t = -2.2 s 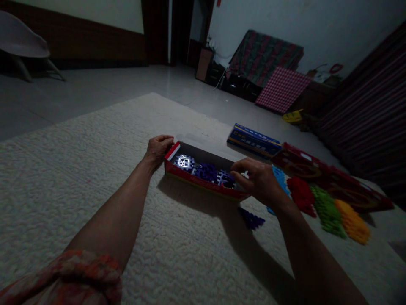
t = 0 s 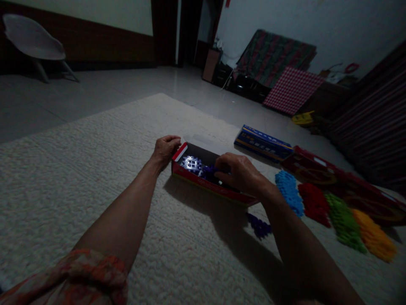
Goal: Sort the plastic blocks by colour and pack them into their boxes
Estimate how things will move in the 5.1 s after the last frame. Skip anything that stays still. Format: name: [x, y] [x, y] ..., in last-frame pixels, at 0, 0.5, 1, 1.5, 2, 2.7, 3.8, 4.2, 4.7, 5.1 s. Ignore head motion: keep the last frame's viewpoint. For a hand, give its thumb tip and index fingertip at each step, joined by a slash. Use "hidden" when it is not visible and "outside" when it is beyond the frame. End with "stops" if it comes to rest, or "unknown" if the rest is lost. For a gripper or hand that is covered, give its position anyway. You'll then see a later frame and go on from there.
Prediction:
purple plastic block: [259, 225] [259, 225] [258, 224] [262, 223] [259, 220] [241, 181] [233, 182] stops
purple triangular plastic block: hidden hidden hidden [258, 231] [258, 231] [258, 231] [259, 231] [257, 229] [256, 226] [275, 216]
right hand: [220, 173]/[219, 171] [276, 200]/[275, 201] [264, 237]/[255, 224] [269, 216]/[262, 217] [265, 221]/[259, 215] [249, 184]/[246, 177] [269, 237]/[259, 224] [260, 233]/[251, 233] [263, 231]/[256, 226] [273, 223]/[268, 213]

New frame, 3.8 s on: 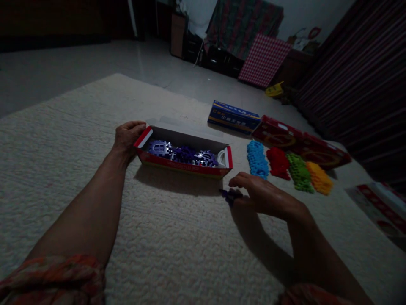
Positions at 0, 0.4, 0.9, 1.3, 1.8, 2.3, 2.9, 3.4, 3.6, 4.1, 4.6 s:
purple triangular plastic block: [231, 196] [231, 194] [231, 193] [242, 180] [165, 146] [163, 148] [163, 148] [163, 148] [163, 148] [163, 148] hidden
left hand: [148, 127]/[145, 124] [148, 126]/[145, 124] [148, 126]/[146, 124] [147, 125]/[146, 124] [145, 125]/[145, 124] [145, 125]/[145, 124] [142, 119]/[146, 125] [144, 115]/[148, 114] [145, 117]/[148, 111] [150, 122]/[153, 112] [147, 131]/[148, 124]
right hand: [239, 199]/[231, 190] [232, 197]/[225, 199] [236, 195]/[231, 192] [240, 186]/[236, 178] [169, 149]/[162, 141] [168, 141]/[165, 133] [235, 143]/[235, 144] [230, 141]/[225, 141] [234, 141]/[227, 135] [229, 144]/[231, 137] [226, 155]/[229, 144]

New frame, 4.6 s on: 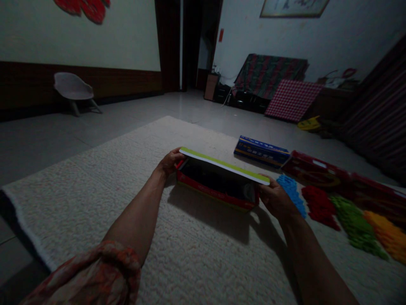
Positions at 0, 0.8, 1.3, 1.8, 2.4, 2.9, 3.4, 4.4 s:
red and yellow-green cardboard box: [218, 180] [218, 180] [217, 183] [218, 181] [218, 182] [217, 179] [217, 178] [215, 167]
left hand: [186, 158]/[188, 153] [187, 154]/[192, 154] [184, 163]/[188, 155] [186, 164]/[188, 158] [184, 167]/[186, 163] [186, 165]/[185, 166] [187, 168]/[185, 169] [195, 170]/[203, 168]
right hand: [253, 186]/[256, 176] [255, 190]/[248, 182] [247, 194]/[247, 187] [248, 191]/[247, 183] [248, 193]/[246, 187] [230, 195]/[226, 187] [230, 195]/[224, 191] unknown

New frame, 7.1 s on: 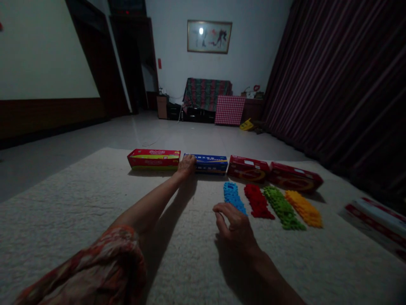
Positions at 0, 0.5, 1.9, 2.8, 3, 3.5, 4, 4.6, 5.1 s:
blue cardboard box: [206, 164] [199, 177] [184, 240] [179, 236] [179, 235] [180, 234] [180, 236] [184, 232] [183, 227]
left hand: [193, 164]/[196, 163] [183, 173]/[185, 175] [158, 232]/[167, 210] [158, 234]/[168, 195] [156, 230]/[167, 197] [154, 225]/[158, 203] [149, 228]/[158, 208] [153, 205]/[157, 205] [156, 193]/[154, 198]
right hand: [219, 214]/[211, 213] [242, 236]/[232, 235] [213, 233]/[206, 216] [213, 229]/[205, 216] [212, 226]/[207, 213] [215, 224]/[211, 217] [215, 218]/[216, 214] [228, 198]/[227, 191] [228, 205]/[230, 200]

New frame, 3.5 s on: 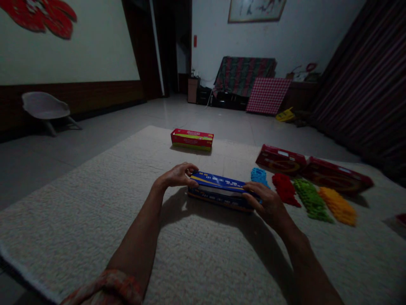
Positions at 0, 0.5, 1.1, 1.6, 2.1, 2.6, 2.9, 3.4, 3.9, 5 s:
blue cardboard box: [221, 191] [222, 191] [225, 190] [222, 189] [218, 189] [214, 191] [214, 190] [214, 190] [214, 190] [215, 176]
left hand: [197, 185]/[198, 172] [194, 185]/[198, 175] [196, 171]/[198, 172] [199, 163]/[195, 168] [197, 164]/[197, 163] [197, 173]/[202, 165] [194, 175]/[201, 167] [183, 167]/[193, 164] [186, 169]/[193, 169] [195, 161]/[197, 161]
right hand: [245, 193]/[242, 189] [247, 188]/[246, 187] [261, 176]/[260, 172] [258, 183]/[259, 181] [246, 185]/[248, 177] [236, 187]/[240, 180] [232, 189]/[237, 184] [256, 187]/[249, 181] [244, 189]/[244, 190] [247, 177]/[242, 175]

